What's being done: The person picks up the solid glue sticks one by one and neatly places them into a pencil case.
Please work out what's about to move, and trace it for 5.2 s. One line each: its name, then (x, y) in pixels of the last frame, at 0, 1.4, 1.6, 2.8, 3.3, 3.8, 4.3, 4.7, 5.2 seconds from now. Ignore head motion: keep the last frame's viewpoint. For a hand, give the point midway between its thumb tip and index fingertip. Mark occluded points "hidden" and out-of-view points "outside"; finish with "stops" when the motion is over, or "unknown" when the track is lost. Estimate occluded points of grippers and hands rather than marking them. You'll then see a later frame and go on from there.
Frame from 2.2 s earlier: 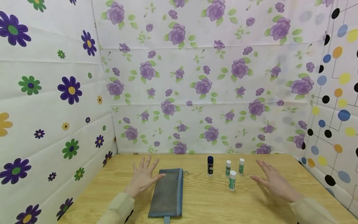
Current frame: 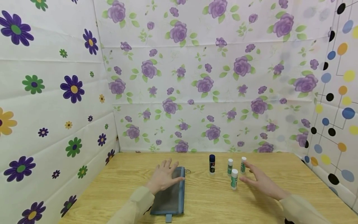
left hand: (179, 168) (182, 178) (181, 178) (179, 179) (178, 180) (178, 180) (177, 180) stops
right hand: (239, 167) (234, 170) (233, 171) (230, 173) (229, 172) (230, 169) stops

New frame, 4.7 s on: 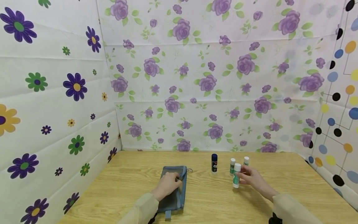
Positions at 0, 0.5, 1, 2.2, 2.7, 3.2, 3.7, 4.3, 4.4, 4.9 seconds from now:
white and green glue stick: (237, 175) (236, 174) (234, 174) (221, 171) (215, 170) (210, 169) (205, 168) (199, 169) (198, 169) (193, 172)
right hand: (232, 168) (232, 167) (230, 166) (217, 165) (212, 164) (207, 163) (203, 162) (197, 163) (196, 163) (192, 166)

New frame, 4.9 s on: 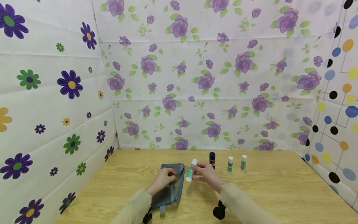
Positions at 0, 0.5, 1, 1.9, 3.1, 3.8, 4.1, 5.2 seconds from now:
white and green glue stick: (191, 170) (185, 175) (183, 179) (182, 182) (177, 182) stops
right hand: (190, 164) (183, 168) (181, 173) (179, 176) (180, 176) (183, 172) (187, 171) (198, 166)

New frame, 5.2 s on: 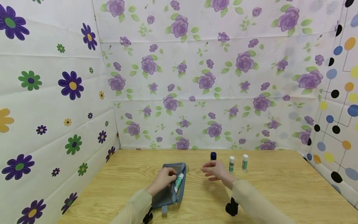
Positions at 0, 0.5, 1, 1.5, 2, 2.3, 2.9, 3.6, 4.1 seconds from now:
right hand: (199, 165) (205, 162) (213, 158) (222, 154) (228, 151) (232, 149) (241, 144) (245, 147) (243, 151)

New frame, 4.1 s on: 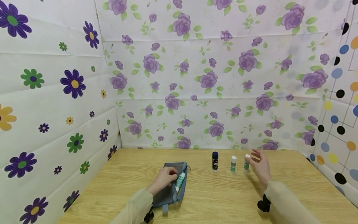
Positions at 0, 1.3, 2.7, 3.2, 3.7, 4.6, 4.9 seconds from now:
white and green glue stick: (247, 163) (247, 163) (248, 159) (248, 156) (245, 156) (235, 154) (230, 154)
right hand: (246, 151) (243, 157) (244, 154) (244, 152) (241, 151) (229, 149) (225, 149)

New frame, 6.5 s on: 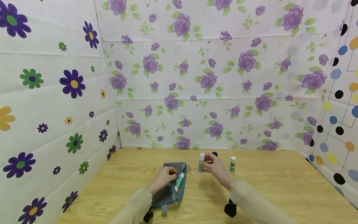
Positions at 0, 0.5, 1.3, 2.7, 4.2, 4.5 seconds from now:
white and green glue stick: (201, 164) (197, 166) (192, 172) (184, 181) stops
right hand: (197, 158) (194, 160) (189, 165) (182, 174) (181, 176) (180, 177)

